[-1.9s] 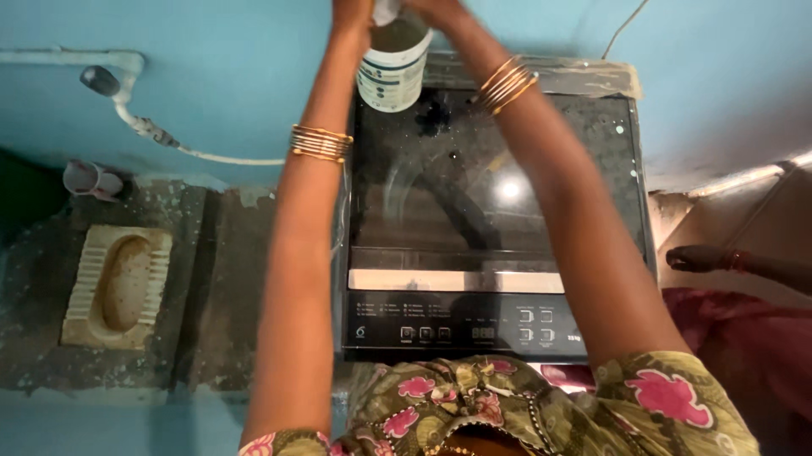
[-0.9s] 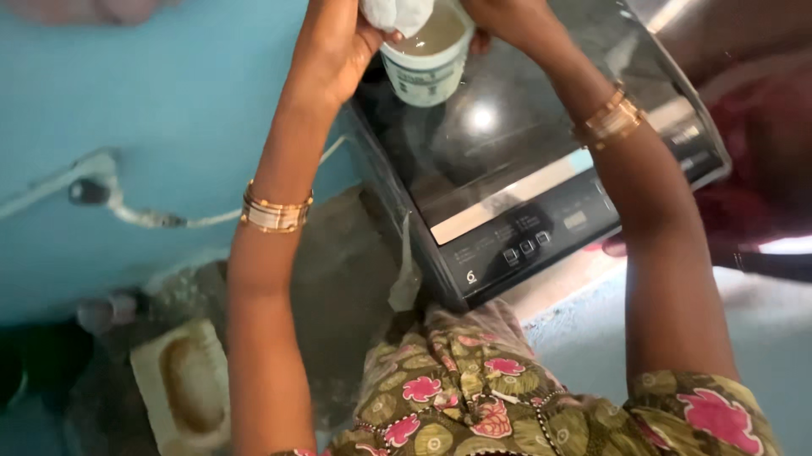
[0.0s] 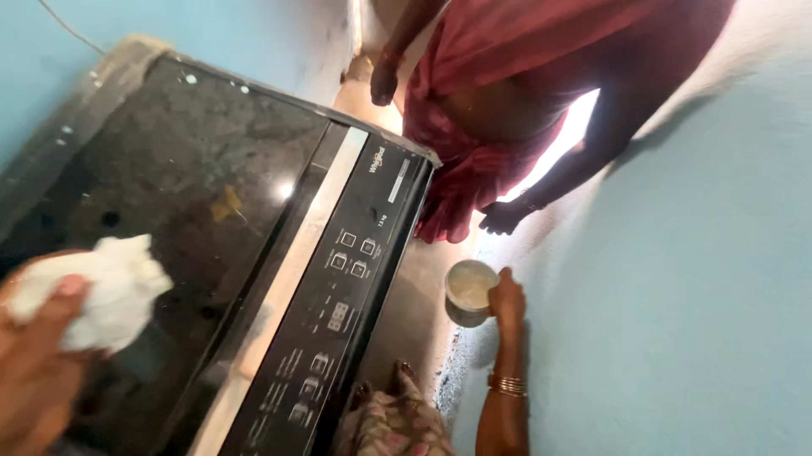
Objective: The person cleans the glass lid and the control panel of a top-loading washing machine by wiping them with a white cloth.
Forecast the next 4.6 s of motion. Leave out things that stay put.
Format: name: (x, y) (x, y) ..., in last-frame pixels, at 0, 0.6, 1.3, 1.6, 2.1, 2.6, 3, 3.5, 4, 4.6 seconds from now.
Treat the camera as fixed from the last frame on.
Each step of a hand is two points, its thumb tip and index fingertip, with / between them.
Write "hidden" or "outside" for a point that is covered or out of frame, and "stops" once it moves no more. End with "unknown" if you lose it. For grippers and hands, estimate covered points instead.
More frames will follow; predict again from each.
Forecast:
white cloth: (101, 294) hidden hidden hidden (251, 317) (204, 199) (183, 208) (164, 217) (106, 245) (127, 226)
white plastic tub with printed label: (471, 291) hidden hidden (369, 436) (369, 436) (369, 436) hidden hidden hidden hidden
left hand: (120, 285)/(133, 266) (93, 369)/(105, 352) (108, 400)/(119, 386) (113, 391)/(125, 380) (216, 310)/(212, 304) (158, 220)/(162, 203) (171, 226)/(165, 223) (140, 221)/(79, 206) (81, 231)/outside (30, 211)/outside
right hand: (500, 285)/(503, 274) (450, 314)/(465, 307) (452, 301)/(463, 299) (465, 286)/(475, 288) (541, 138)/(558, 119) (231, 200)/(213, 184) (177, 106)/(168, 118) (171, 199)/(172, 193) (132, 194)/(152, 206) (128, 174)/(104, 162)

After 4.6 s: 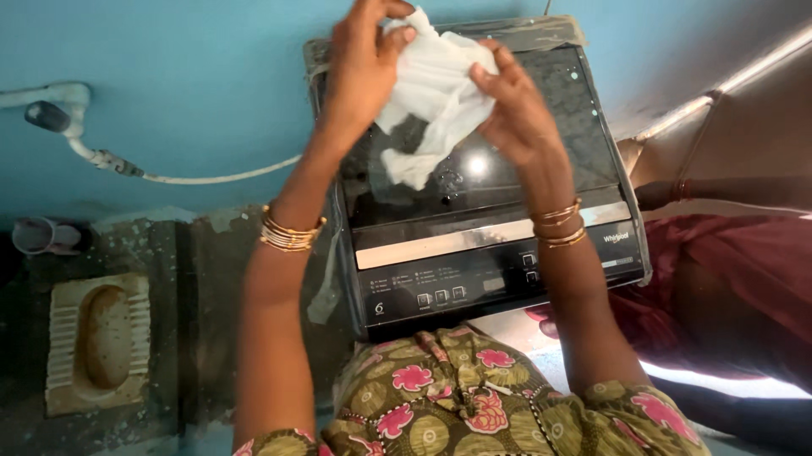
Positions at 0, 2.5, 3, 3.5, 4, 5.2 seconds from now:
white cloth: (434, 91) (425, 80) (393, 144) (377, 162) (351, 100) (363, 162)
left hand: (412, 35)/(405, 4) (334, 7)/outside (401, 166)/(379, 128) (383, 194)/(364, 162) (340, 129)/(325, 98) (345, 190)/(347, 167)
right hand: (478, 68)/(470, 50) outside (397, 159)/(405, 115) (383, 194)/(369, 159) (343, 125)/(329, 91) (358, 184)/(346, 155)

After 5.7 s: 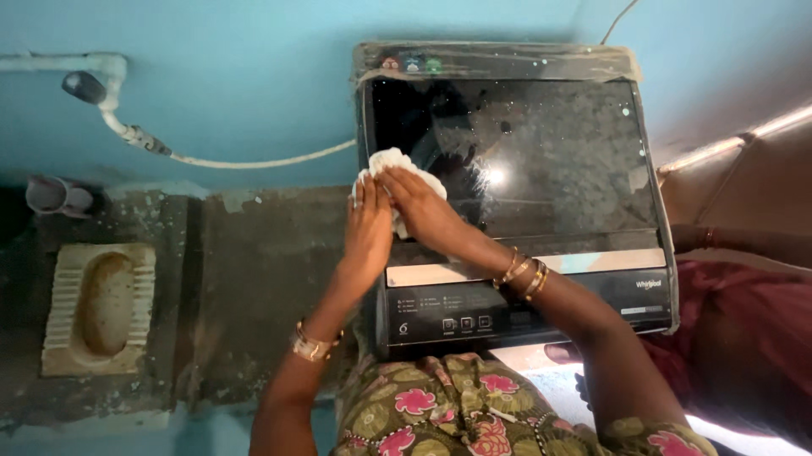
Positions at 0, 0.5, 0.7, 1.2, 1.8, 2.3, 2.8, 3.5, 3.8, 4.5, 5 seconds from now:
white cloth: (397, 181) (387, 111) (381, 99) (377, 92) (387, 94) (424, 94) (460, 97) (482, 98) (463, 97) (409, 95) (388, 91)
left hand: (383, 207)/(374, 177) (367, 133)/(368, 103) (369, 123)/(364, 89) (367, 118)/(363, 86) (389, 128)/(383, 85) (420, 118)/(418, 87) (454, 114)/(454, 85) (470, 114)/(476, 90) (449, 117)/(455, 91) (396, 115)/(402, 88) (370, 112)/(371, 83)
right hand: (401, 206)/(382, 174) (381, 130)/(368, 99) (370, 117)/(363, 86) (374, 110)/(368, 80) (392, 110)/(387, 79) (429, 112)/(426, 82) (463, 113)/(464, 85) (477, 115)/(483, 87) (458, 114)/(464, 87) (407, 109)/(409, 83) (382, 105)/(378, 84)

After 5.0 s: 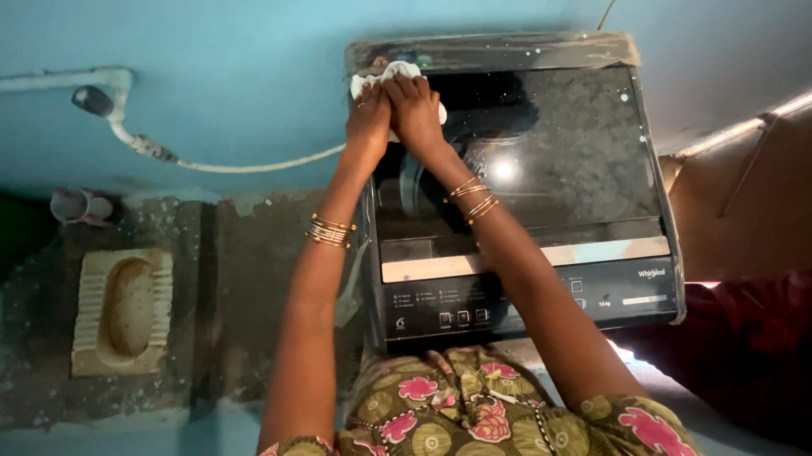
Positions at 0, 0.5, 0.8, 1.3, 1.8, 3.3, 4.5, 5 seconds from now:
white cloth: (397, 89) (399, 114) (399, 139) (408, 181) (427, 186) (548, 175) (602, 144) (591, 89)
left hand: (381, 111)/(381, 83) (383, 132)/(382, 113) (387, 156)/(383, 136) (396, 205)/(394, 179) (420, 206)/(416, 183) (545, 194)/(550, 166) (598, 162)/(598, 135) (589, 101)/(586, 81)
right hand: (392, 103)/(387, 83) (394, 129)/(386, 106) (398, 155)/(389, 132) (411, 202)/(402, 175) (434, 210)/(428, 182) (565, 200)/(569, 172) (620, 162)/(625, 133) (606, 103)/(607, 78)

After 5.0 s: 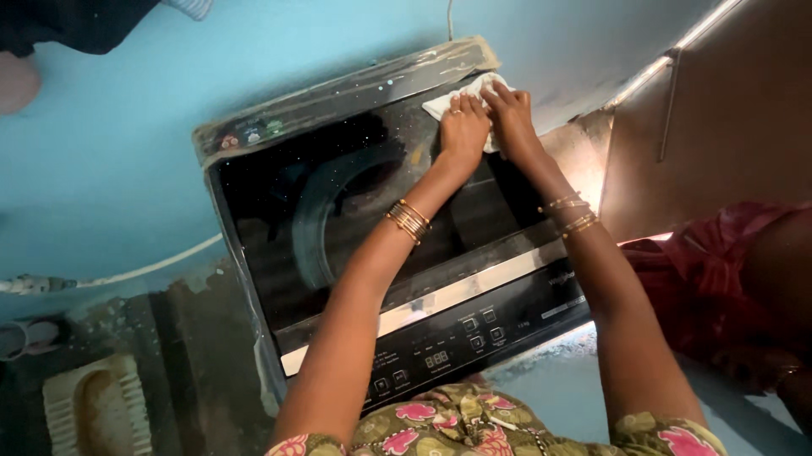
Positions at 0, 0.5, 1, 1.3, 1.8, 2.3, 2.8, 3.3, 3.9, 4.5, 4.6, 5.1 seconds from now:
white cloth: (473, 101) (454, 87) (414, 95) (388, 109) (386, 132) (382, 166) (370, 213) (354, 199) (385, 180) (344, 165) (357, 160) (432, 140)
left hand: (477, 112)/(469, 94) (460, 96)/(449, 82) (415, 115)/(407, 99) (393, 124)/(384, 107) (387, 146)/(380, 128) (376, 174)/(371, 158) (367, 226)/(356, 221) (314, 174)/(344, 185) (318, 178)/(337, 177) (323, 138)/(331, 125) (342, 130)/(350, 116) (411, 125)/(416, 123)
right hand: (490, 112)/(482, 90) (470, 95)/(461, 78) (426, 98)/(418, 89) (402, 106)/(391, 100) (394, 126)/(384, 121) (387, 151)/(377, 150) (358, 192)/(345, 194) (393, 182)/(369, 161) (444, 149)/(428, 137) (412, 175)/(407, 149) (408, 183)/(408, 155) (461, 158)/(470, 135)

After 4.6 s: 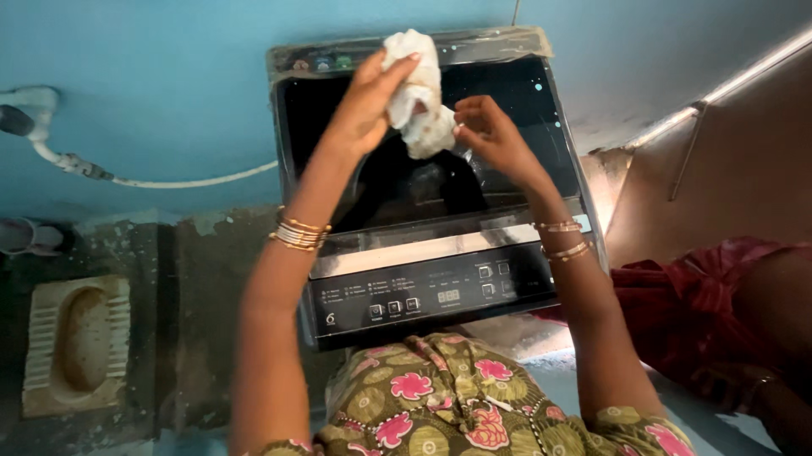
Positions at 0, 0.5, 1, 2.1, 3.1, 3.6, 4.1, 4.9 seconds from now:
white cloth: (419, 95) (482, 102) (453, 121) (373, 193) (337, 95) (405, 86) (481, 82) (527, 99)
left hand: (415, 59)/(421, 52) (466, 84)/(469, 85) (440, 111)/(427, 76) (322, 113)/(315, 103) (322, 124)/(314, 113) (342, 128)/(334, 115) (355, 110)/(348, 106) (357, 114)/(351, 114)
right hand: (456, 132)/(461, 107) (507, 124)/(520, 103) (467, 121)/(480, 92) (369, 213)/(329, 208) (320, 101)/(309, 73) (393, 83)/(369, 63) (466, 73)/(455, 57) (517, 82)/(519, 71)

